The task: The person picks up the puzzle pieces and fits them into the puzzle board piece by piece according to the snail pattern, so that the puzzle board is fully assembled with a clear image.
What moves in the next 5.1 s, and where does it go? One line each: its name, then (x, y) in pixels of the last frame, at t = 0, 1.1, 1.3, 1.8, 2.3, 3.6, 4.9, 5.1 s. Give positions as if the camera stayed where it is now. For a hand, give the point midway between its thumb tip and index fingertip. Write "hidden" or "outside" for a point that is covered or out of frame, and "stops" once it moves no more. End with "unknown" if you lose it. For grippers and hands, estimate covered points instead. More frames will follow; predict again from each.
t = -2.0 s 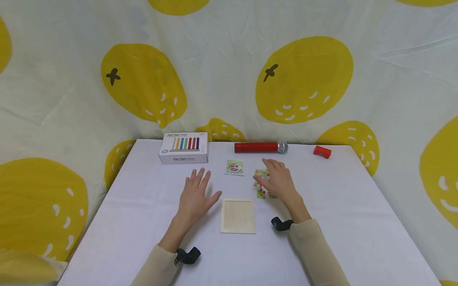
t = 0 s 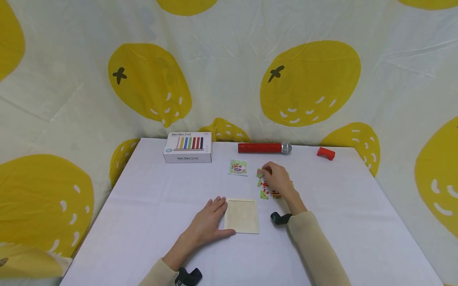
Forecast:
green corner puzzle piece with pink flower: (260, 173) (241, 196) (235, 203) stops
right hand: (267, 171) (246, 194) (241, 199) (238, 206) (238, 205) (270, 172) (281, 171) (281, 170)

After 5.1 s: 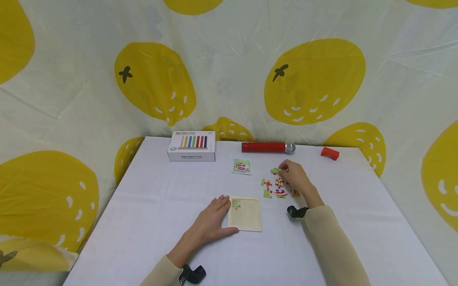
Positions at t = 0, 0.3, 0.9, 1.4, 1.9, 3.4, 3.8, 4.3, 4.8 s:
green edge puzzle piece with red tab: (276, 171) (272, 172) (260, 186) (249, 197) (244, 203) stops
right hand: (285, 170) (281, 171) (268, 185) (258, 197) (251, 201) (249, 205) (249, 205) (251, 201) (267, 184)

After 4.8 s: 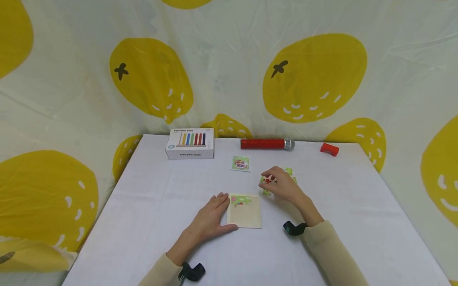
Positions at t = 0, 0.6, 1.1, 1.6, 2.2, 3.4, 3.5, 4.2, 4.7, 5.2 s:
light green corner puzzle piece: (289, 171) (289, 171) (289, 171) (290, 169) (291, 166) (267, 181) (266, 182) (252, 200) stops
right hand: (266, 182) (286, 169) (291, 171) (292, 169) (296, 164) (274, 181) (274, 182) (261, 199) (259, 202) (257, 202)

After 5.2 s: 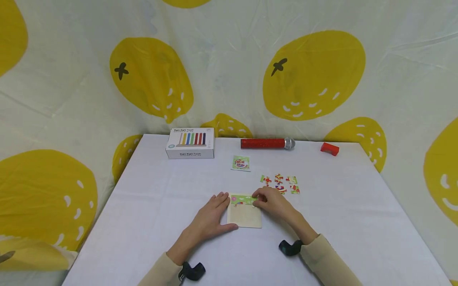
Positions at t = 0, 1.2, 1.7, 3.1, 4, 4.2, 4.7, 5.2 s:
green and red edge puzzle piece: (266, 180) (266, 179) (266, 179) (267, 178) (252, 193) (248, 197) (237, 207) (235, 207)
right hand: (257, 202) (271, 180) (271, 181) (273, 177) (259, 192) (254, 197) (242, 205) (241, 209)

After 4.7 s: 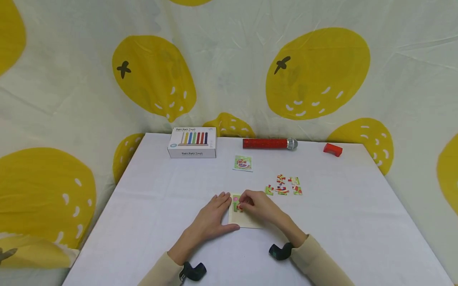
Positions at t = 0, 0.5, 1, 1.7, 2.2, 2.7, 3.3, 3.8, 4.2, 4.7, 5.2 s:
right hand: (244, 206) (243, 209) (242, 210) (243, 209) (255, 193) (271, 182) (283, 179) stops

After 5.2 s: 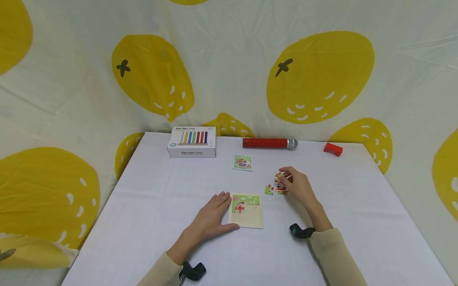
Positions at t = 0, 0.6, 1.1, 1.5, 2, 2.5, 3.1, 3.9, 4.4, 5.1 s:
red patterned center puzzle piece: (280, 177) (266, 187) (253, 199) (247, 207) stops
right hand: (285, 175) (271, 184) (258, 196) (252, 203) (251, 205) (249, 210) (249, 210) (248, 211) (250, 209) (271, 188)

